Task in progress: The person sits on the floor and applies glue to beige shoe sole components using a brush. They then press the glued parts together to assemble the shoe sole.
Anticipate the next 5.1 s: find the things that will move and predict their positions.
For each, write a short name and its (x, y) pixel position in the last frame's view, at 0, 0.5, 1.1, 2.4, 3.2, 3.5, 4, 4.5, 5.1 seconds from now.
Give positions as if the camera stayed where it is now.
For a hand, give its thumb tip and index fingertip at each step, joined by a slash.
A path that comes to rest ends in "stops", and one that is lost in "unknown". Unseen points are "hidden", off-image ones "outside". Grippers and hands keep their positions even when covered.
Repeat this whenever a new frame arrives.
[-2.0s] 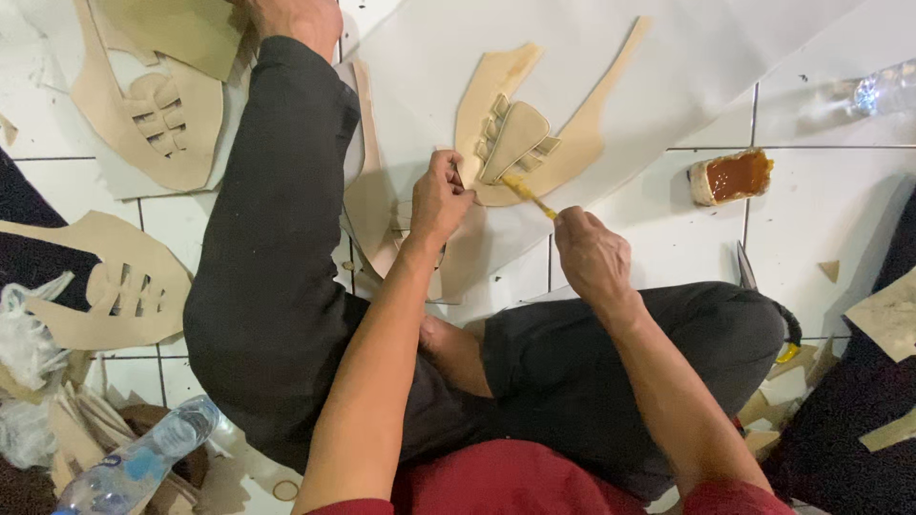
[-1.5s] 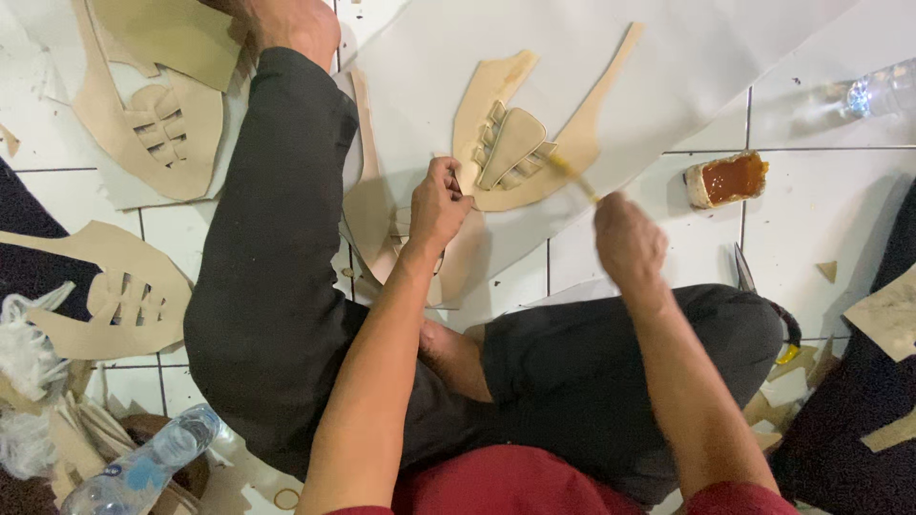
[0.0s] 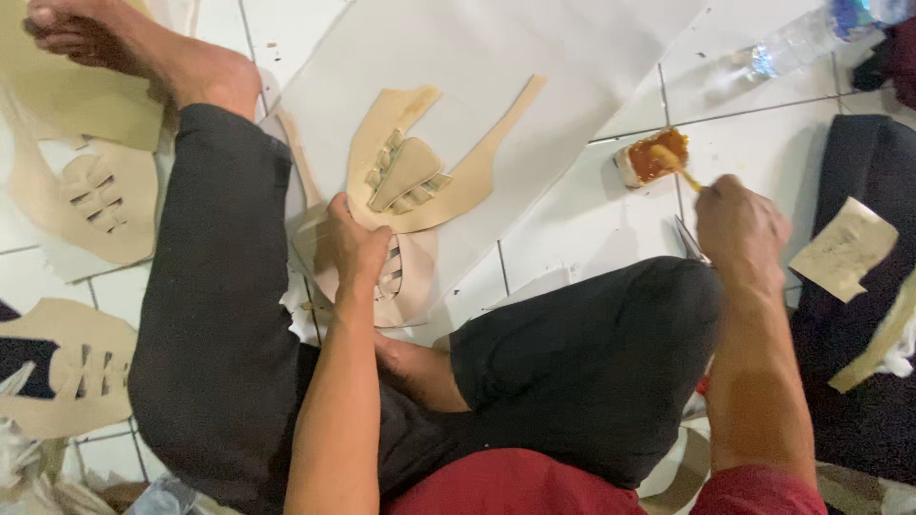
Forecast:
yellow glue brush: (686, 176) (590, 196) (490, 193) (556, 120) (556, 103) (562, 95) (504, 183) (517, 185) (523, 188)
right hand: (713, 192)/(717, 206) (616, 218)/(617, 227) (508, 205)/(517, 209) (573, 136)/(583, 148) (573, 122)/(582, 134) (577, 115)/(585, 129) (525, 203)/(528, 205) (537, 194)/(544, 199) (545, 197)/(555, 200)

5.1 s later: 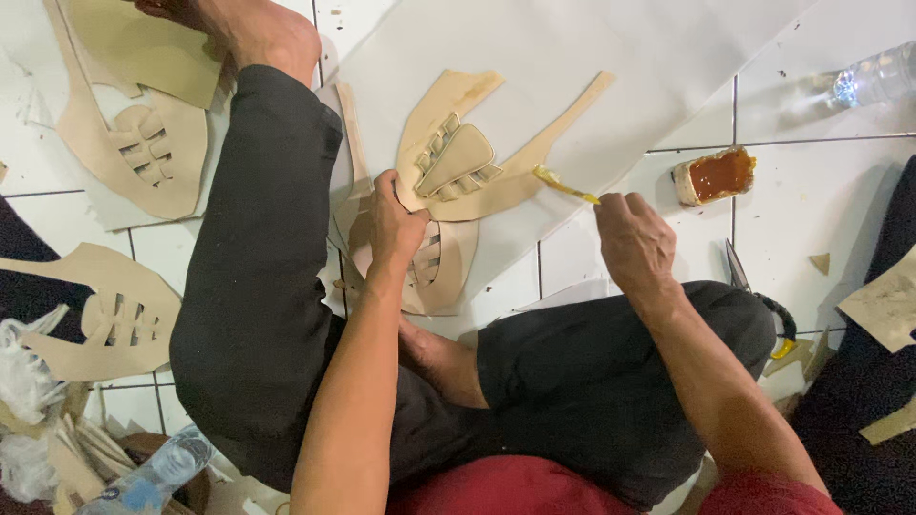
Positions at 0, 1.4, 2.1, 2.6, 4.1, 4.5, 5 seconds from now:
yellow glue brush: (575, 193) (567, 205) (588, 149) (558, 193) (605, 115) (589, 141) (585, 197)
right hand: (598, 206)/(608, 210) (588, 223)/(598, 228) (613, 168)/(612, 180) (578, 209)/(586, 216) (623, 134)/(628, 146) (612, 163)/(618, 171) (606, 219)/(618, 224)

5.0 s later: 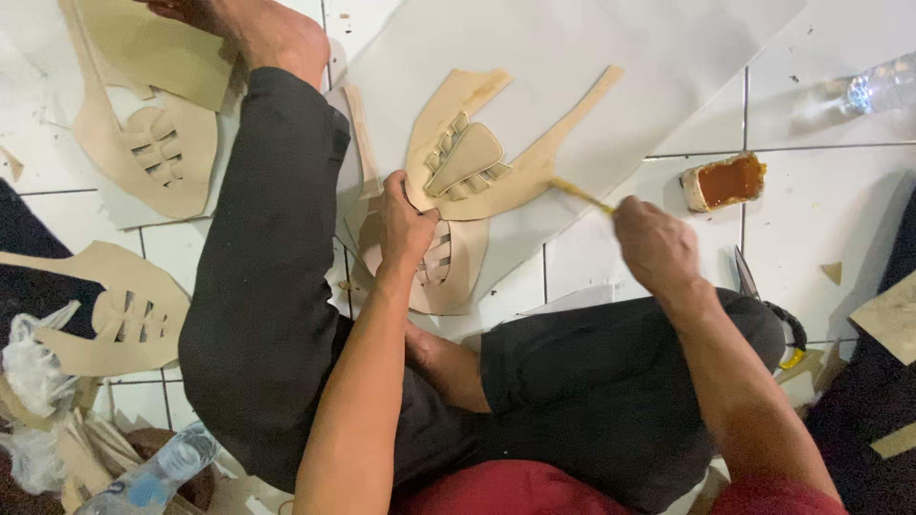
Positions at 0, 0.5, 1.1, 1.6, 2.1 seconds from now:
yellow glue brush: (591, 200) (674, 227) (674, 245) (664, 254) (648, 269)
beige slotted leather shoe piece: (472, 157) (473, 156) (529, 156) (540, 277) (480, 259)
left hand: (433, 210)/(401, 172) (426, 205)/(424, 188) (480, 153)/(502, 148) (509, 306)/(523, 284) (433, 271)/(422, 246)
right hand: (612, 222)/(625, 228) (691, 243)/(700, 245) (687, 243)/(699, 218) (577, 269)/(579, 251) (546, 271)/(544, 277)

